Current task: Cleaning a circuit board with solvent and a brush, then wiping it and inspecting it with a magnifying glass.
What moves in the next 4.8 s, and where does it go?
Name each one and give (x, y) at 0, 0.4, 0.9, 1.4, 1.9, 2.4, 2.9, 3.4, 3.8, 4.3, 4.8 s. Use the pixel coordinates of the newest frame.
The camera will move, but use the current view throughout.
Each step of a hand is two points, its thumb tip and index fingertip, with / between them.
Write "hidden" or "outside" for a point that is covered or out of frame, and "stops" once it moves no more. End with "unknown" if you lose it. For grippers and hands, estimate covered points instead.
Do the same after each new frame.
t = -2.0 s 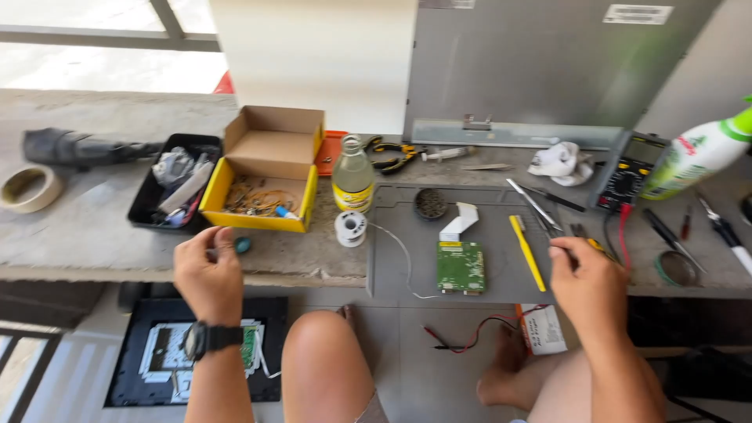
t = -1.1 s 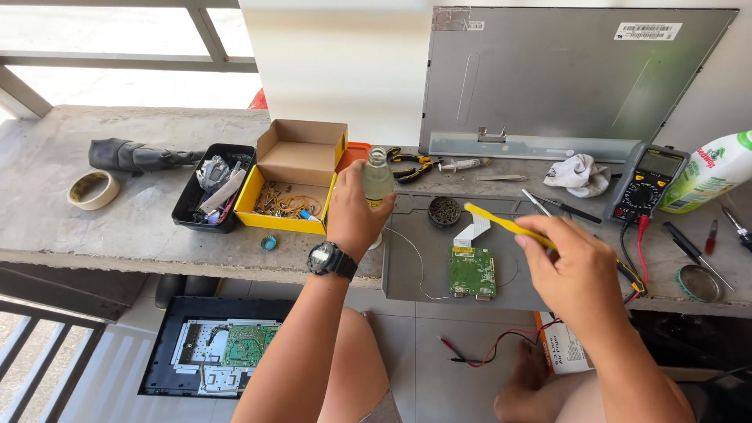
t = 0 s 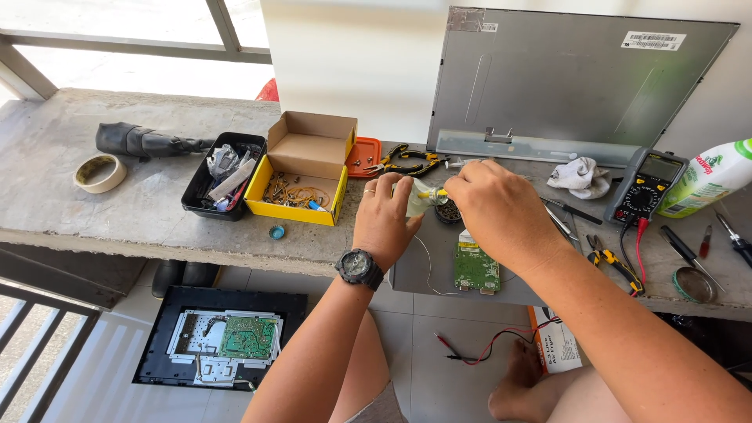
glass solvent bottle with yellow label: (415, 197) (419, 200) (412, 190) (382, 178) stops
yellow toothbrush: (442, 193) (450, 196) (475, 186) (533, 265) (526, 273) (522, 275) (522, 280) (522, 275) (515, 284) (521, 277) (520, 278)
left hand: (416, 218)/(409, 182) (417, 219)/(411, 183) (416, 211)/(405, 170) (398, 192)/(371, 154) (474, 286)/(469, 237) (465, 286)/(475, 234) (466, 282)/(484, 235) stops
right hand: (462, 188)/(464, 197) (470, 194)/(473, 204) (491, 181)/(490, 182) (551, 269)/(544, 266) (542, 277)/(530, 270) (532, 276)/(530, 275) (533, 281)/(532, 284) (531, 276)/(533, 282) (523, 283)/(526, 286) (531, 276)/(532, 280) (527, 279)/(532, 283)

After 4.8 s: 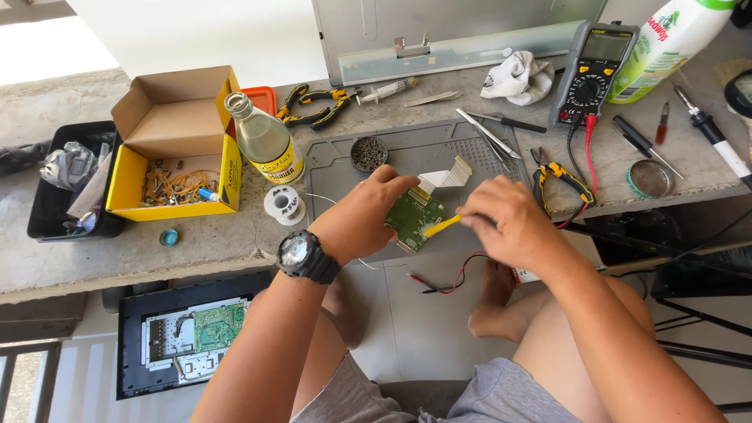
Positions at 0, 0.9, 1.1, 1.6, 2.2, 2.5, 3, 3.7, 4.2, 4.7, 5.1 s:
yellow toothbrush: (455, 220) (452, 229) (444, 235) (440, 235) (453, 228) (462, 214) (463, 211) (450, 224) (441, 224) (458, 222) (455, 216)
right hand: (463, 219)/(467, 223) (458, 231)/(462, 233) (456, 232)/(460, 234) (451, 239)/(454, 240) (461, 228)/(461, 231) (470, 211)/(469, 220) (468, 207)/(468, 215) (454, 225)/(459, 228) (446, 226)/(448, 224) (467, 218)/(462, 222) (463, 214)/(458, 218)

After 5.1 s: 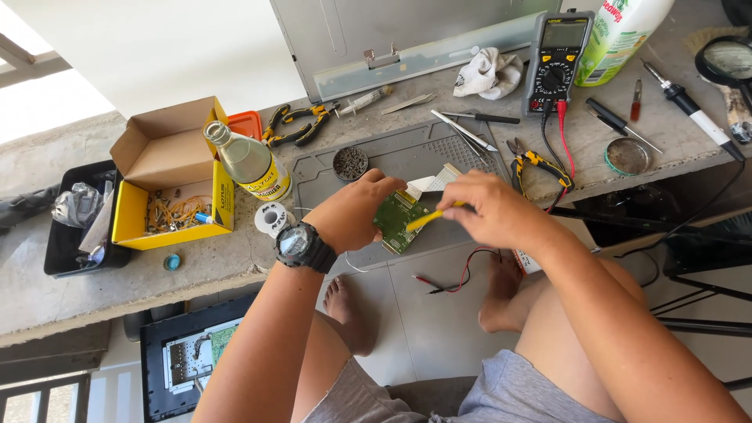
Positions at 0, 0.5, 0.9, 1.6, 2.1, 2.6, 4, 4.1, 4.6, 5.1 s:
yellow toothbrush: (439, 214) (440, 221) (441, 216) (466, 191) (461, 202) (444, 215) (451, 237) (463, 212) (452, 229) (437, 227)
left hand: (384, 240)/(401, 187) (384, 241)/(401, 186) (382, 239)/(402, 186) (378, 235)/(400, 188) (407, 266)/(375, 191) (395, 252)/(376, 197) stops
right hand: (448, 211)/(442, 215) (447, 218)/(448, 220) (452, 206)/(448, 211) (473, 190)/(471, 189) (469, 201)/(463, 196) (450, 217)/(446, 214) (457, 239)/(452, 237) (470, 218)/(466, 212) (458, 231)/(453, 227) (443, 236)/(437, 226)

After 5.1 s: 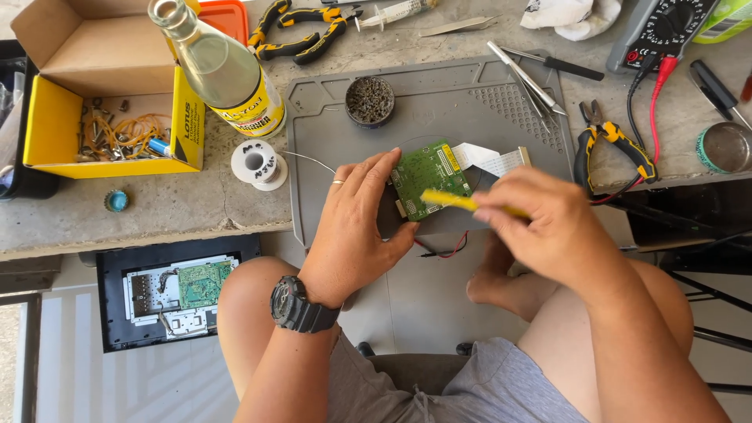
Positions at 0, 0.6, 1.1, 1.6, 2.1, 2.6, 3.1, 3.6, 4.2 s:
yellow toothbrush: (472, 204) (458, 215) (501, 191) (486, 199) (554, 160) (543, 162) (524, 172) (513, 175) (482, 226)
right hand: (477, 216)/(473, 202) (467, 224)/(460, 213) (512, 200)/(507, 189) (493, 207)/(487, 194) (565, 164)/(565, 154) (553, 165)/(554, 157) (535, 174)/(527, 163) (524, 177)/(519, 166) (494, 230)/(483, 224)

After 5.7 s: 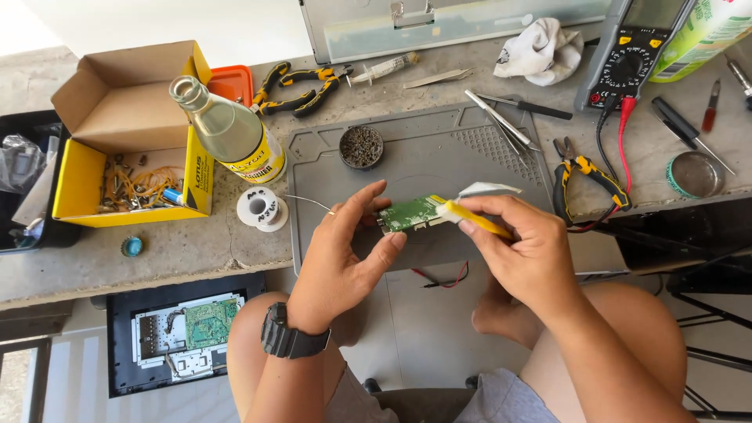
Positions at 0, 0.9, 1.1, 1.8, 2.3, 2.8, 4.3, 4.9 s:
yellow toothbrush: (476, 219) (496, 193) (503, 200) (472, 237) (477, 236) (463, 234) (480, 213) (459, 202)
small green circuit board with ribbon cable: (411, 214) (431, 210) (439, 202) (411, 216) (409, 217) (410, 216) (409, 209) (409, 208)
left hand: (400, 239)/(385, 187) (401, 200)/(408, 193) (426, 237)/(402, 180) (391, 261)/(387, 192) (395, 262)/(382, 193) (394, 259)/(383, 192) (400, 244)/(378, 189) (392, 223)/(375, 181)
right hand: (465, 222)/(461, 206) (480, 184)/(475, 182) (483, 190)/(478, 181) (484, 239)/(475, 233) (491, 239)/(479, 234) (478, 236)/(467, 231) (476, 223)/(480, 200) (458, 212)/(455, 192)

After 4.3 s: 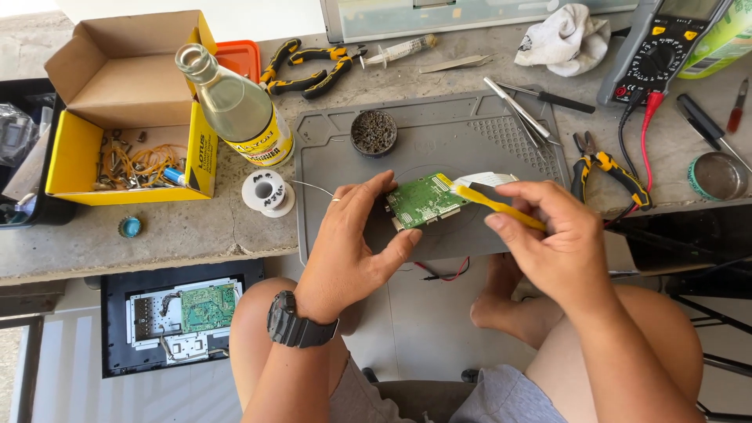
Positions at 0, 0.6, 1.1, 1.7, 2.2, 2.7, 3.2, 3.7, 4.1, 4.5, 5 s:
yellow toothbrush: (497, 207) (477, 194) (505, 209) (480, 226) (478, 220) (469, 214) (465, 215) (466, 213) (457, 198) (430, 207) (430, 231)
left hand: (414, 235)/(392, 177) (406, 213)/(389, 169) (419, 253)/(400, 178) stops
right hand: (492, 217)/(498, 193) (475, 204)/(472, 183) (514, 219)/(508, 203) (487, 231)/(484, 226) (486, 223)/(485, 224) (479, 218)/(479, 223) (476, 218)/(476, 223) (476, 216)/(479, 222) (472, 202)/(472, 213) (444, 216)/(437, 207) (442, 236)/(433, 229)

